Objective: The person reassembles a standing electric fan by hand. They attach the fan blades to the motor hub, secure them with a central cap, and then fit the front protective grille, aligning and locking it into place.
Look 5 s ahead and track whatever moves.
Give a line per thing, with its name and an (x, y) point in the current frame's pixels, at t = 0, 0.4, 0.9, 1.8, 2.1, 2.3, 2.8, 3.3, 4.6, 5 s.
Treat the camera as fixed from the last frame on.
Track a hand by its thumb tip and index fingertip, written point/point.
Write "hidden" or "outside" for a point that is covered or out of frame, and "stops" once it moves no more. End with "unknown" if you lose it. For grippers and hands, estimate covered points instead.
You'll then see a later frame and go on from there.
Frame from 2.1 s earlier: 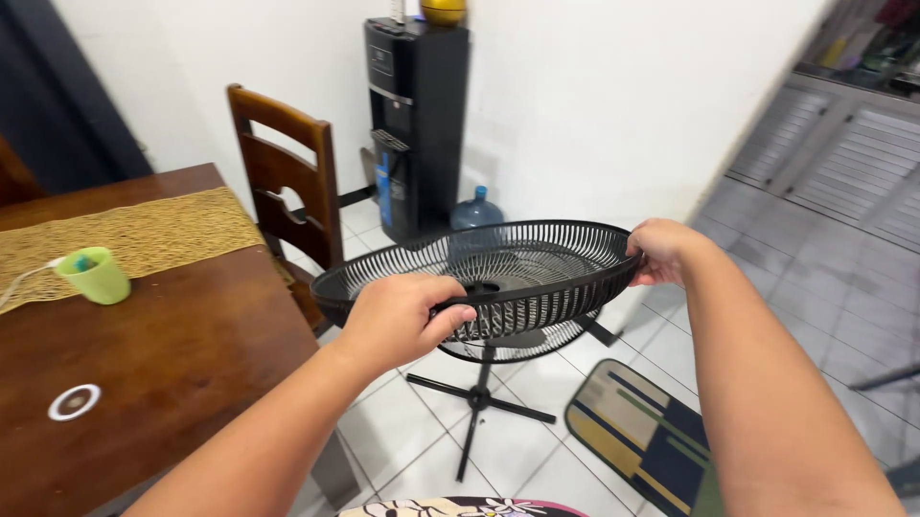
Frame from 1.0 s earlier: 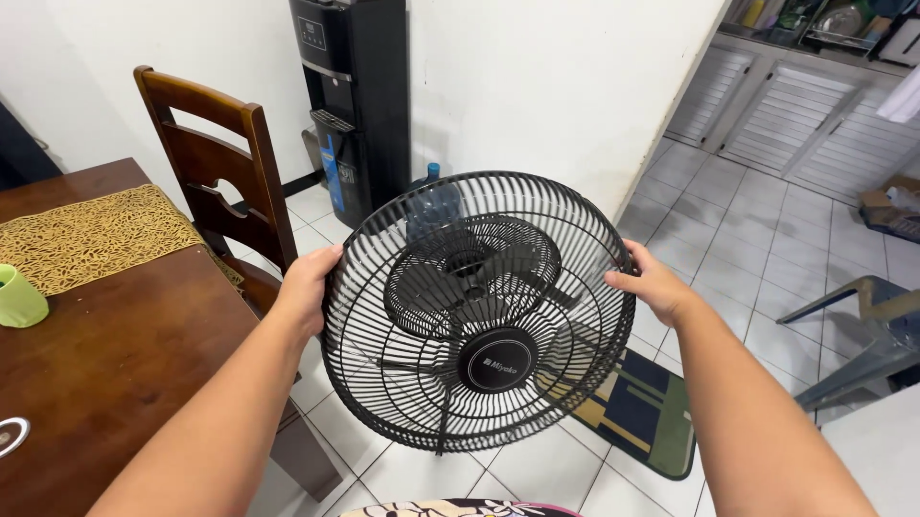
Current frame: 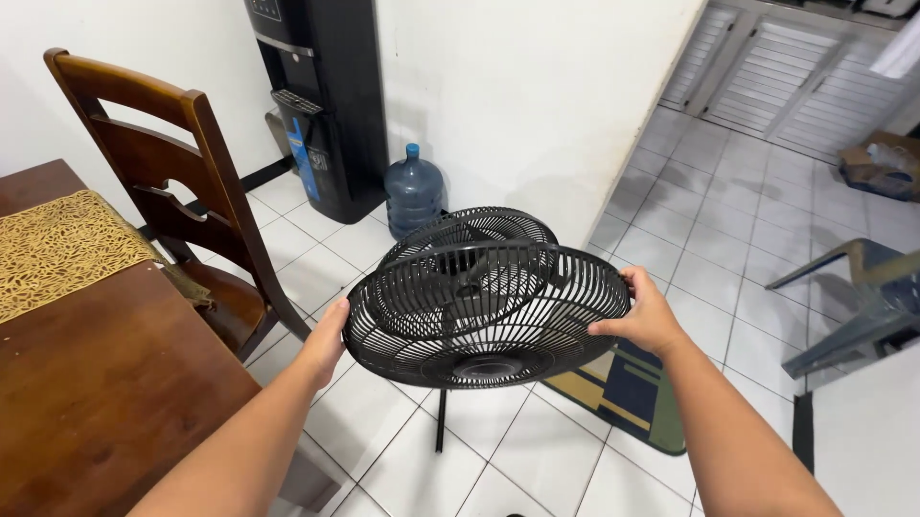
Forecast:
black round front fan grille: (487, 322) (501, 292) (495, 280) (477, 299) (473, 296) (474, 301) (481, 312) (484, 313) (509, 355) (509, 355)
left hand: (341, 301)/(357, 297) (377, 294)/(370, 290) (396, 299)/(376, 282) (418, 283)/(397, 253) (447, 282)/(437, 236) (448, 280)/(438, 235) (441, 253)/(432, 236) (431, 254)/(438, 240) (455, 289)/(450, 265) (492, 359)/(493, 342)
right hand: (590, 329)/(613, 278) (586, 292)/(600, 244) (566, 279)/(578, 239) (544, 268)/(556, 233) (542, 267)/(555, 230) (519, 275)/(538, 223) (508, 278)/(519, 225) (508, 279)/(512, 230) (478, 292)/(488, 274) (493, 318)/(497, 311)

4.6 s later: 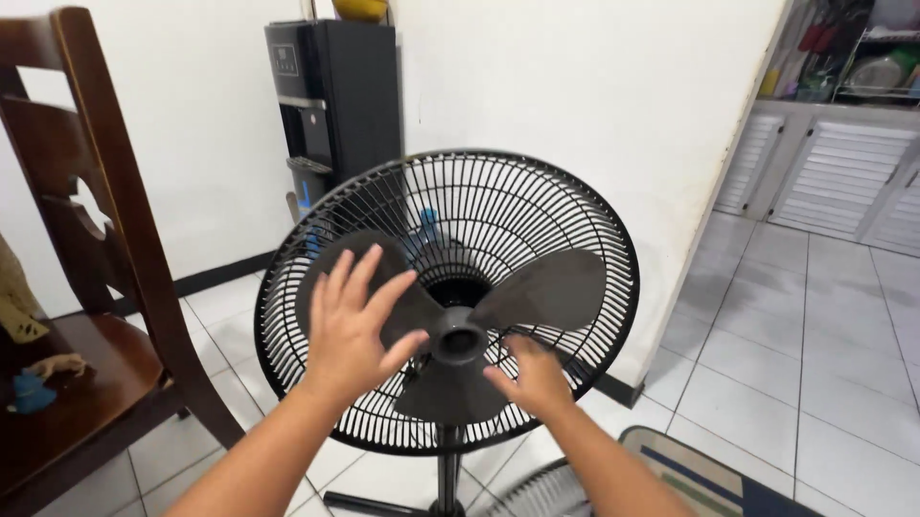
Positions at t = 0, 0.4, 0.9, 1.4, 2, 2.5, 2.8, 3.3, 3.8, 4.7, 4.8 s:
black round front fan grille: (543, 497) (543, 497) outside outside outside (567, 392) (525, 327) (521, 354) (490, 341) stops
left hand: (423, 335)/(410, 273) outside/(517, 484) outside outside (464, 359)/(466, 373) (416, 213)/(410, 230) (437, 147)/(435, 146) (422, 241)/(415, 173) (289, 424)/(329, 420) (296, 424)/(357, 419) (301, 425)/(359, 419)
right hand: (486, 370)/(505, 338) (517, 432)/(525, 417) outside outside (676, 412)/(661, 312) (642, 288)/(645, 188) (656, 261)/(671, 162) (598, 276)/(615, 195) (592, 268)/(608, 185) (521, 274)/(557, 167) (522, 271)/(561, 167)

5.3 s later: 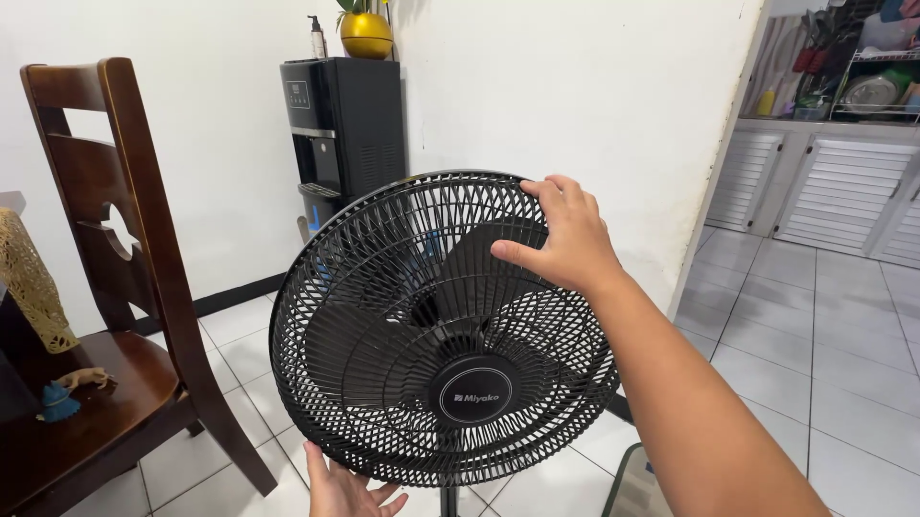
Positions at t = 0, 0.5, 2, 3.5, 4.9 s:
left hand: (306, 437)/(351, 441) (297, 431)/(336, 437) (298, 422)/(361, 422) (300, 416)/(340, 433) (305, 394)/(303, 397)
right hand: (493, 254)/(527, 185) (498, 251)/(531, 175) (505, 233)/(523, 167) (483, 231)/(522, 167) (485, 229)/(529, 191)

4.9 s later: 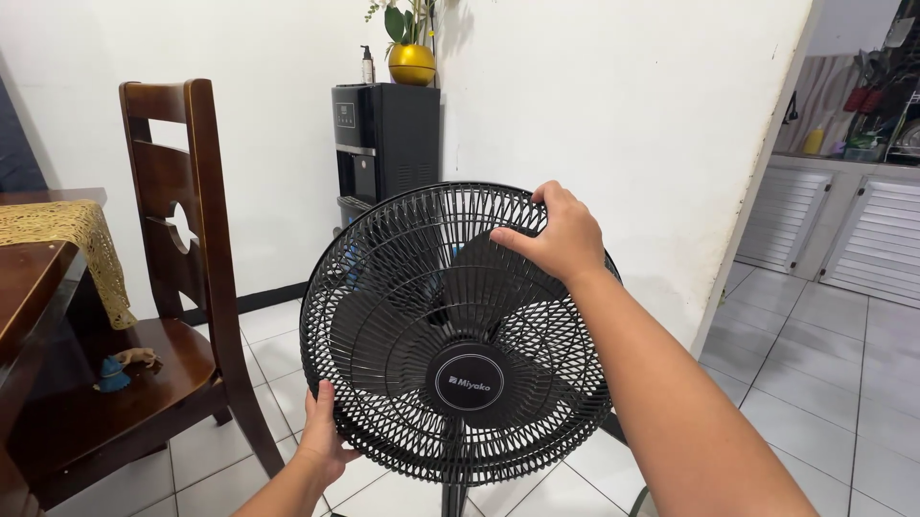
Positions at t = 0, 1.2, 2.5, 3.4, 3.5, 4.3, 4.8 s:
left hand: (323, 375)/(321, 380) (311, 378)/(315, 388) (299, 395)/(328, 391) (307, 384)/(316, 388) stops
right hand: (494, 236)/(538, 205) (474, 239)/(518, 194) (489, 279)/(528, 186) (486, 261)/(524, 187) (483, 260)/(522, 186) (491, 244)/(513, 194) (484, 239)/(515, 200)

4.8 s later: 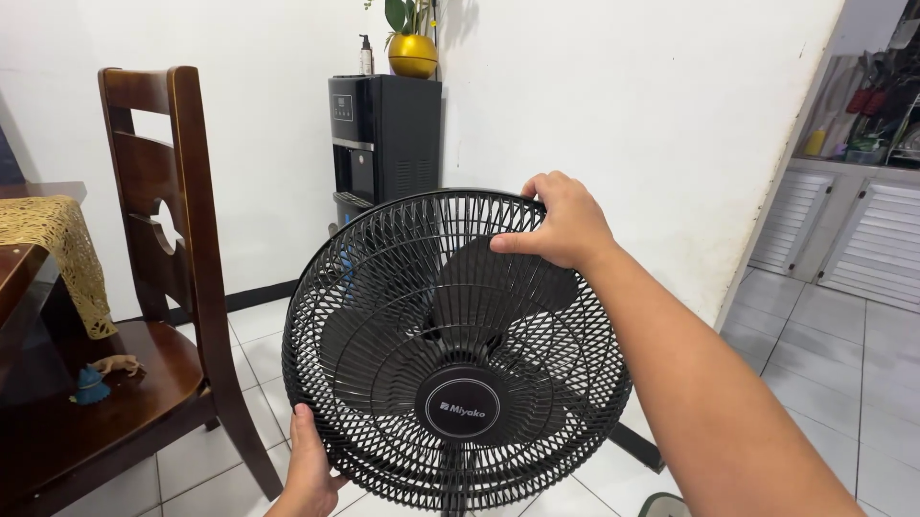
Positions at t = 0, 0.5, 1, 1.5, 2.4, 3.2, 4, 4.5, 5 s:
black round front fan grille: (459, 356) (461, 362) (464, 355) (465, 353) (469, 345) (492, 329) (478, 329) (468, 331) (484, 325)
left hand: (296, 401)/(306, 406) (299, 395)/(309, 403) (348, 320)/(316, 245) (359, 303)/(337, 230) (335, 357)/(299, 303) (329, 428)/(320, 383) (341, 414)/(330, 381) (333, 417)/(331, 386) (304, 395)/(311, 366)
right hand: (494, 248)/(527, 205) (486, 254)/(517, 191) (470, 246)/(514, 189) (391, 310)/(384, 186) (352, 290)/(369, 209) (351, 455)/(331, 462) (369, 439)/(321, 440) (313, 404)/(308, 373) (276, 415)/(272, 399)

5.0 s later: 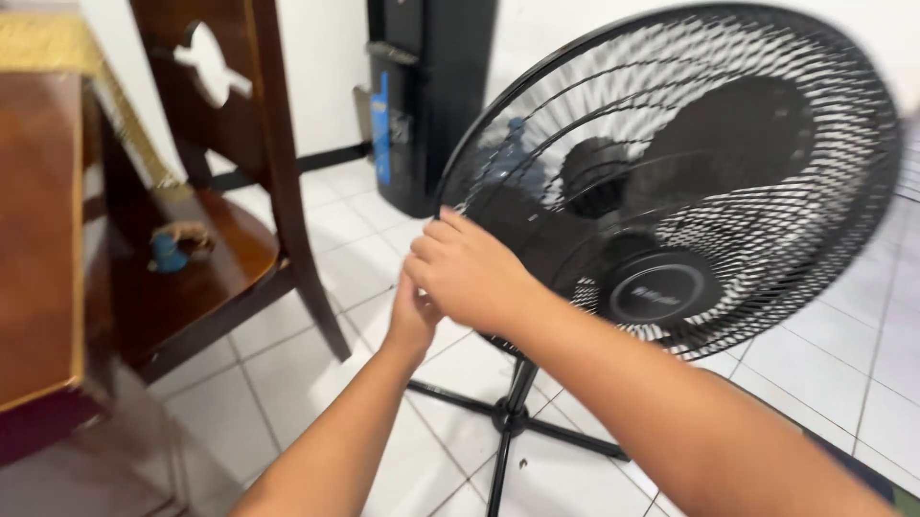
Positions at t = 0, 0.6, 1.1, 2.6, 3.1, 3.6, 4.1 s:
black round front fan grille: (668, 204) (603, 206) (614, 175) (600, 165) (540, 182) (543, 207) (562, 219)
left hand: (435, 273)/(427, 244) (734, 220)/(786, 168) (797, 248)/(815, 213) (756, 260)/(788, 223) (625, 401)/(627, 394) (557, 348)/(530, 325) (558, 357)/(529, 333)
right hand: (429, 291)/(423, 274) (781, 279)/(817, 269) (730, 283)/(732, 258) (672, 312)/(677, 278) (626, 345)/(634, 312) (610, 350)/(620, 325) (618, 349)/(620, 331)

